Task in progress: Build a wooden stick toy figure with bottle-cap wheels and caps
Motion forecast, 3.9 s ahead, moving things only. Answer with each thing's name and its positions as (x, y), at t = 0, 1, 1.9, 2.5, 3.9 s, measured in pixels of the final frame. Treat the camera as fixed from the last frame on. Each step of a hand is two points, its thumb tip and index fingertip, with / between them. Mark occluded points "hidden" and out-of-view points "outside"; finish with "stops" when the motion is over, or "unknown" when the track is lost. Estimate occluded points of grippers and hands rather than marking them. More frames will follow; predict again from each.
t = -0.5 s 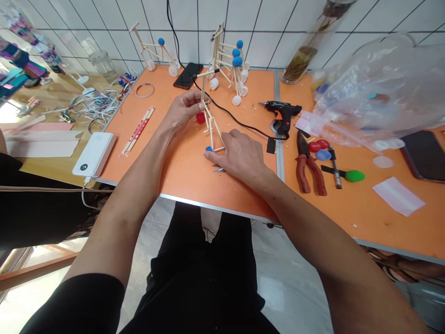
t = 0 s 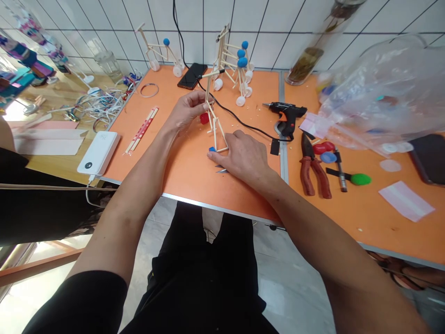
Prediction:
wooden stick tricycle with red and blue wheels: (213, 121) (213, 120) (212, 119) (213, 119) (203, 101)
left hand: (215, 107)/(208, 103) (215, 107)/(208, 102) (213, 105)/(208, 103) (207, 101)/(202, 98) (190, 79)/(187, 90)
right hand: (212, 152)/(223, 145) (213, 152)/(224, 146) (212, 152)/(223, 144) (238, 124)/(234, 129) (245, 129)/(242, 125)

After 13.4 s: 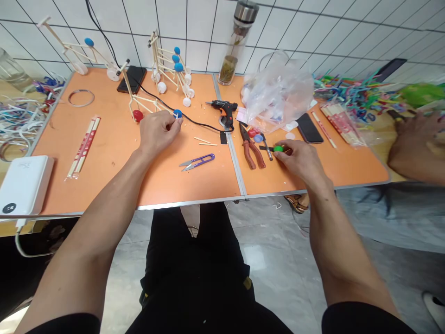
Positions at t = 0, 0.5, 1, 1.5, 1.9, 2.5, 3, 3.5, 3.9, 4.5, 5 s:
green clay lump: (279, 149) (280, 108) (216, 110) (218, 112) (217, 112) (221, 109) (208, 115) (201, 119) (198, 123) stops
left hand: (185, 117)/(167, 132) (187, 114)/(170, 132) (212, 148)/(194, 156) (210, 142)/(193, 153) (210, 137)/(193, 151) (205, 138)/(187, 150) (200, 125)/(178, 138) (202, 118)/(189, 114) (206, 124)/(193, 118) (205, 126)/(194, 120) (203, 120)/(194, 120)
right hand: (276, 152)/(275, 147) (271, 101)/(272, 109) (208, 92)/(216, 111) (210, 98)/(210, 108) (210, 105)/(213, 103) (209, 94)/(214, 105) (202, 111)/(204, 107) (194, 125)/(196, 115) (194, 130)/(193, 122) (194, 128)/(194, 124) (197, 127)/(196, 125)

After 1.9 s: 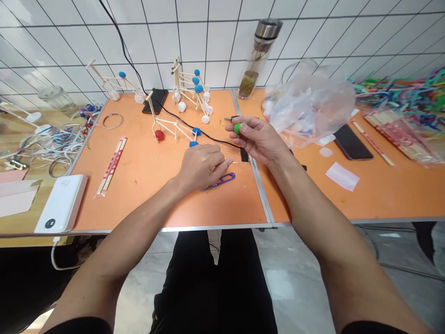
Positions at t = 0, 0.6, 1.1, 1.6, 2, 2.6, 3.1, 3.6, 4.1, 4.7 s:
green clay lump: (238, 129) (242, 126) (228, 133) (220, 138) (218, 142) (217, 143) (220, 143) (215, 141) (218, 144) (214, 141)
left hand: (231, 158)/(212, 171) (225, 158)/(206, 169) (220, 146)/(197, 157) (222, 139)/(209, 133) (227, 147)/(213, 138) (227, 149)/(213, 140) (224, 143)/(214, 140) (226, 149)/(211, 139) (229, 152)/(215, 142) (225, 144)/(210, 139)
right hand: (231, 124)/(234, 122) (231, 114)/(235, 123) (223, 133)/(224, 126) (214, 145)/(216, 135) (213, 150)/(213, 142) (213, 148)/(214, 144) (217, 147)/(216, 145) (212, 150)/(214, 140) (216, 150)/(219, 146) (215, 152)/(213, 140)

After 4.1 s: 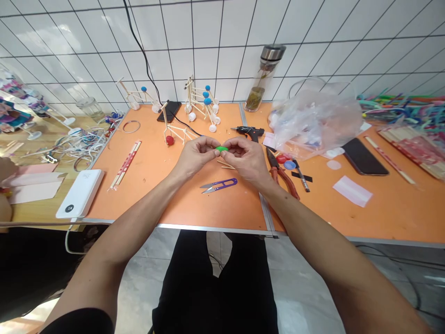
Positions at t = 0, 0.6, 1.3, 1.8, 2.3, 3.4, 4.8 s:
green clay lump: (222, 149) (219, 147) (222, 151) (222, 147) (221, 150) (222, 147) (219, 139)
left hand: (230, 156)/(218, 148) (226, 149)/(214, 145) (225, 149)/(217, 147) (227, 150)/(218, 144) (225, 145)/(216, 146) (227, 149)/(218, 143) (226, 137)/(215, 137)
right hand: (218, 154)/(222, 151) (218, 157)/(217, 145) (218, 155)/(220, 152) (217, 153)/(219, 148) (219, 155)/(217, 150) (219, 151)/(219, 149) (212, 145)/(217, 137)

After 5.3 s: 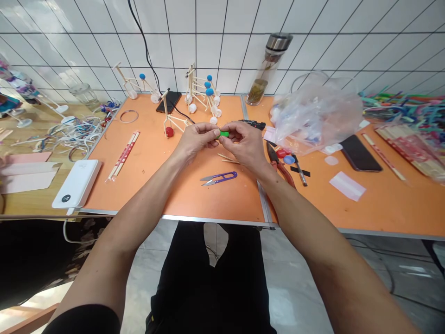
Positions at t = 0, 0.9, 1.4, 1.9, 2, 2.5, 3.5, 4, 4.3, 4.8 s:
green clay lump: (224, 135) (219, 134) (221, 138) (219, 135) (219, 134) (216, 134) (220, 138) (214, 135) (219, 134) (220, 131)
small green clay piece: hidden (228, 136) (227, 139) (234, 124) (236, 120) (261, 109) (265, 120) stops
left hand: (229, 130)/(217, 131) (233, 136)/(220, 132) (223, 139)/(216, 137) (220, 134)/(214, 134) (224, 130)/(215, 133) (226, 115)/(215, 133) (225, 123)/(222, 134) (221, 114)/(215, 130) (224, 112)/(217, 130) (222, 125)/(216, 128)
right hand: (218, 138)/(219, 134) (212, 136)/(222, 136) (217, 141)/(220, 141) (228, 118)/(239, 120) (230, 114)/(242, 117) (263, 105)/(257, 108) unknown

